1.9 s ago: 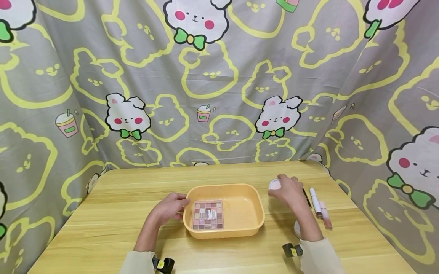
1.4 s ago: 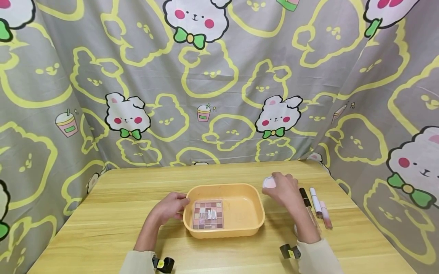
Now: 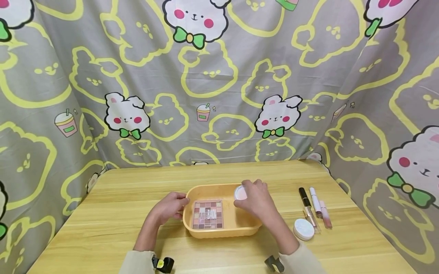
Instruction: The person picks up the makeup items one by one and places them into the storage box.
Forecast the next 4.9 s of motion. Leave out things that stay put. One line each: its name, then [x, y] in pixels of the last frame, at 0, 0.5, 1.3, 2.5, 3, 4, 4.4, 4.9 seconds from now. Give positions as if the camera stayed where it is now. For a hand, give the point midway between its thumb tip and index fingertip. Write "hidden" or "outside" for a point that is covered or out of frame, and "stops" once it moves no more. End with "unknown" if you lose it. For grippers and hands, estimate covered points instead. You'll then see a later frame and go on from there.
round pink blush compact: [242, 194] [234, 202] [231, 212] [232, 216] [231, 217] stops
right hand: [240, 196] [232, 205] [229, 215] [235, 214] [235, 215] [234, 219] stops

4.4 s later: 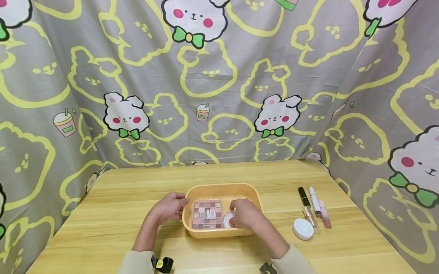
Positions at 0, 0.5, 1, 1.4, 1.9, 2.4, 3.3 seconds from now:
right hand: [231, 220] [230, 219] [230, 216] [233, 206] [241, 199] [240, 194] [256, 190]

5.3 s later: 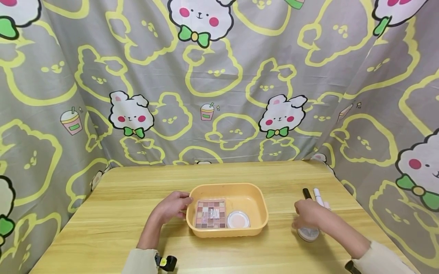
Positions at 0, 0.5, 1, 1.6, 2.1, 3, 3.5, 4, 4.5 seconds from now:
round white powder jar: [309, 232] [306, 230] [303, 227] [295, 221] [291, 215] [284, 204] [279, 195] [272, 189] [261, 187]

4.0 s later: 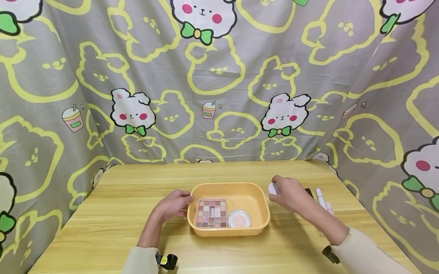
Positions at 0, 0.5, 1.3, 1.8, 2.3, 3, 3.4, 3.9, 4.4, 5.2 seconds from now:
round white powder jar: [274, 190] [263, 187] [243, 191] [240, 195] [236, 199] [234, 201] stops
right hand: [273, 190] [262, 187] [242, 193] [237, 198] [233, 201] [231, 204] [229, 206] [229, 206] [229, 205] [238, 191]

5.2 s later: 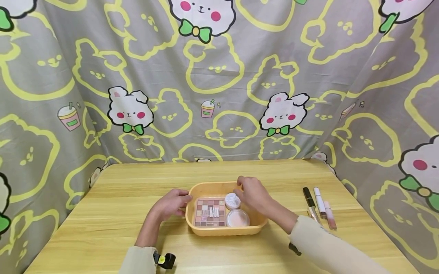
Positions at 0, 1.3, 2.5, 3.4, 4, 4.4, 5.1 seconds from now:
right hand: [237, 190] [273, 182] [306, 185] [322, 197] stops

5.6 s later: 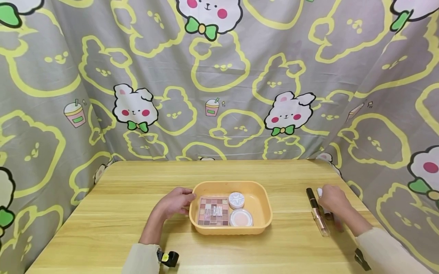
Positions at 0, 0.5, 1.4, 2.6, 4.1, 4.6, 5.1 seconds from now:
white cosmetic tube with dark end: [324, 203] [324, 203] [325, 202] [313, 190] [281, 188] [271, 188] [262, 189]
right hand: [328, 202] [328, 201] [329, 201] [315, 190] [281, 186] [271, 184] [262, 186]

